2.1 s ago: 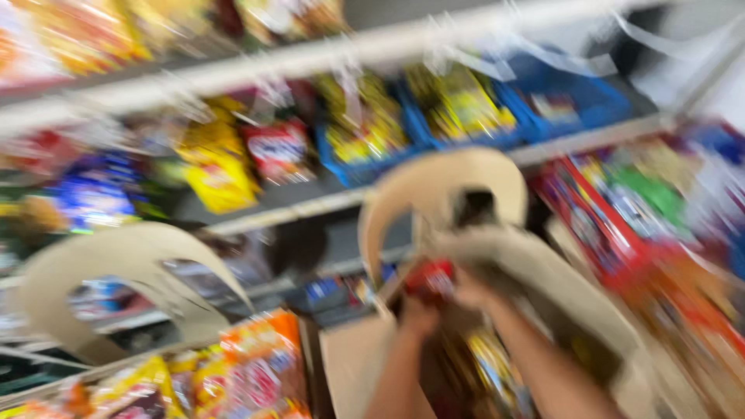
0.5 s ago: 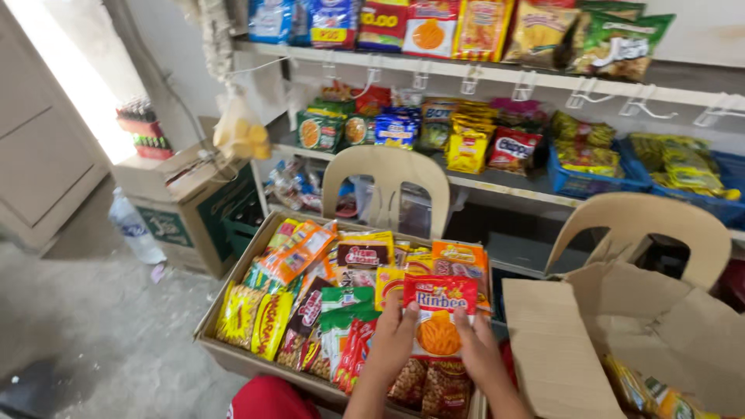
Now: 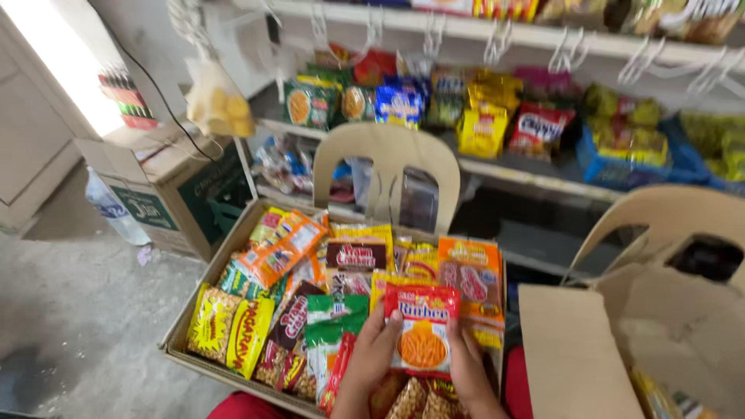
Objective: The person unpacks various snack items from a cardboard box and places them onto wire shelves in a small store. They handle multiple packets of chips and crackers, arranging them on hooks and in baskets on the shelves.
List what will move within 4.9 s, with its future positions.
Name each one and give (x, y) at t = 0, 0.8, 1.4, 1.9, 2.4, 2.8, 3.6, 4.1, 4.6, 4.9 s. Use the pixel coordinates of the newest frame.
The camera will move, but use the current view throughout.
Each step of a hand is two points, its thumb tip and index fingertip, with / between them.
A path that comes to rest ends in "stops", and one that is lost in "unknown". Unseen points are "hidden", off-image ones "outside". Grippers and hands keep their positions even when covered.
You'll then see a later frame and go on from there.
red Rinbee snack packet: (421, 329) (422, 340) (417, 333) (417, 339) (418, 340) (419, 344) (444, 346) (431, 351) (428, 346) (431, 345)
left hand: (398, 320)/(403, 306) (392, 321)/(405, 312) (382, 318)/(392, 307) (382, 319)/(396, 310) (385, 319)/(401, 312) (386, 321)/(403, 316) (412, 341)/(416, 339) (397, 341)/(401, 332) (390, 336)/(397, 335) (393, 336)/(394, 332)
right hand: (458, 325)/(439, 315) (459, 330)/(433, 322) (461, 324)/(437, 318) (461, 331)/(437, 324) (462, 331)/(437, 325) (462, 335)/(441, 325) (490, 343)/(464, 332) (470, 347)/(453, 335) (470, 338)/(455, 326) (469, 333)/(452, 323)

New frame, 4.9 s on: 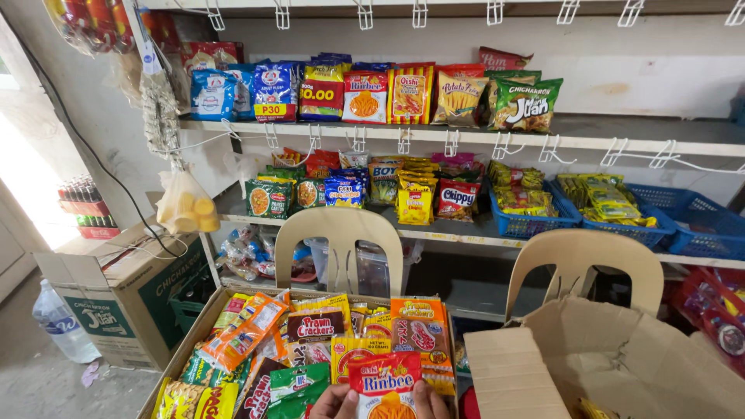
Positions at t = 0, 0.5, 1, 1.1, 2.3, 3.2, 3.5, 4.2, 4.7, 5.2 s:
red Rinbee snack packet: (387, 391) (385, 386) (385, 384) (387, 385) (397, 393) (494, 76) (469, 89) (462, 99) stops
left hand: (351, 390)/(353, 386) (354, 382)/(350, 385) (354, 382)/(352, 382) (356, 384)/(355, 384) (369, 402)/(369, 401) (452, 87)/(443, 81) (444, 93)/(440, 86) (444, 120)/(433, 102) (446, 117)/(450, 104) (446, 119)/(451, 109)
right hand: (417, 371)/(404, 367) (417, 373)/(403, 369) (419, 371)/(405, 368) (420, 371)/(406, 369) (414, 390)/(412, 374) (504, 89)/(521, 75) (473, 93)/(484, 88) (468, 115)/(477, 104) (468, 120)/(476, 92) (469, 121)/(477, 93)

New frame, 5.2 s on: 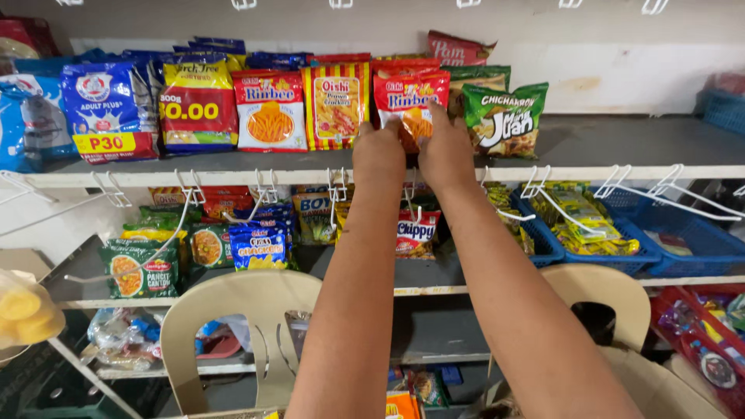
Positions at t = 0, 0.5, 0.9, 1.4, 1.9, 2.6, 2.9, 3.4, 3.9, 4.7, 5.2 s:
red Rinbee snack packet: (410, 107) (407, 124) (407, 124) (407, 124) (407, 124) (410, 115) (408, 101) (342, 70) (239, 103) (273, 108) (264, 108)
left hand: (391, 137)/(396, 120) (384, 182)/(379, 134) outside outside outside (387, 135)/(371, 131) (386, 132)/(364, 119) (293, 128)/(263, 92) (179, 136)/(169, 117) (255, 144)/(233, 137) (247, 147)/(212, 127)
right hand: (424, 142)/(434, 101) (426, 160)/(443, 115) outside/(413, 398) outside outside/(455, 390) (436, 156)/(441, 130) (433, 152)/(432, 133) (362, 173)/(377, 135) (254, 162)/(250, 128) (271, 141)/(278, 125) (258, 145)/(266, 129)

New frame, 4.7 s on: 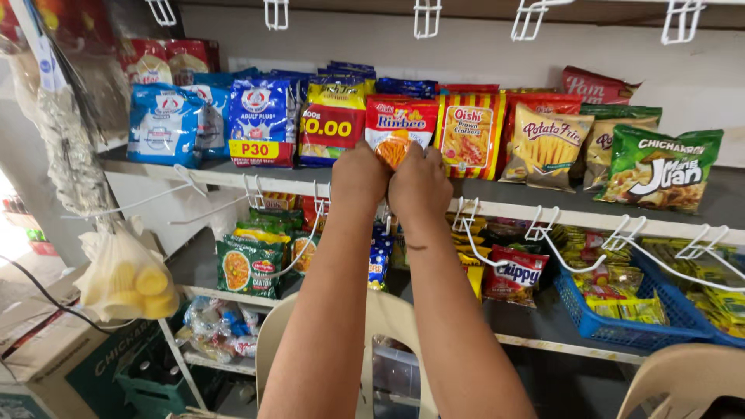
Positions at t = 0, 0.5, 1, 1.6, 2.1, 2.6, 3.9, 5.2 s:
left hand: (384, 164)/(363, 155) (379, 165)/(350, 143) (342, 222)/(344, 198) outside outside outside outside outside
right hand: (407, 162)/(415, 147) (395, 165)/(405, 150) (401, 216)/(399, 188) outside outside outside outside outside

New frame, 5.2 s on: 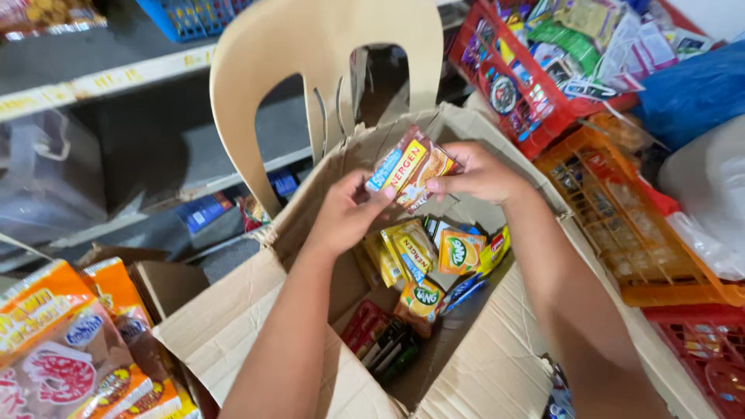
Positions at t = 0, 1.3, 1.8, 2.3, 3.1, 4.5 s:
brown Energen sachet: (411, 170) (435, 231) (435, 242) (430, 208) (425, 219) (409, 184)
orange Tang sachet: (460, 251) (460, 251) (460, 251) (460, 251) (466, 248) (463, 208)
left hand: (392, 190)/(389, 182) (421, 229)/(413, 229) (423, 236)/(418, 234) (414, 216)/(412, 204) (408, 236)/(410, 219) (395, 199)/(388, 184)
right hand: (429, 188)/(421, 175) (440, 240)/(430, 229) (454, 250)/(453, 241) (442, 209)/(434, 197) (459, 246)/(453, 224) (467, 181)/(463, 175)

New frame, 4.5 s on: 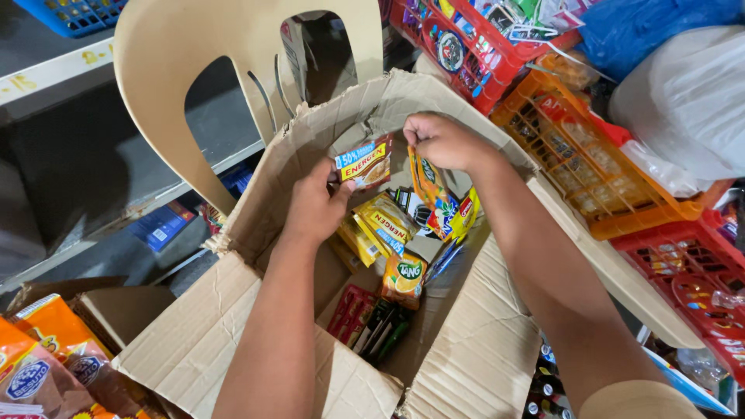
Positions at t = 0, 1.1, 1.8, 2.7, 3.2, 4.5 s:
brown Energen sachet: (363, 164) (361, 187) (356, 180) hidden hidden hidden
orange Tang sachet: (425, 180) (416, 169) (402, 160) hidden hidden hidden
yellow Eggnog cookies packet: (466, 212) (466, 212) (451, 209) (366, 171) (373, 170) hidden
left hand: (352, 181)/(343, 168) (359, 199)/(339, 174) (359, 196)/(341, 175) (373, 184)/(363, 163) (371, 195)/(371, 180) outside
right hand: (422, 153)/(417, 146) (454, 200)/(430, 127) (440, 196)/(433, 182) (394, 200)/(389, 195) (392, 194)/(385, 187) outside

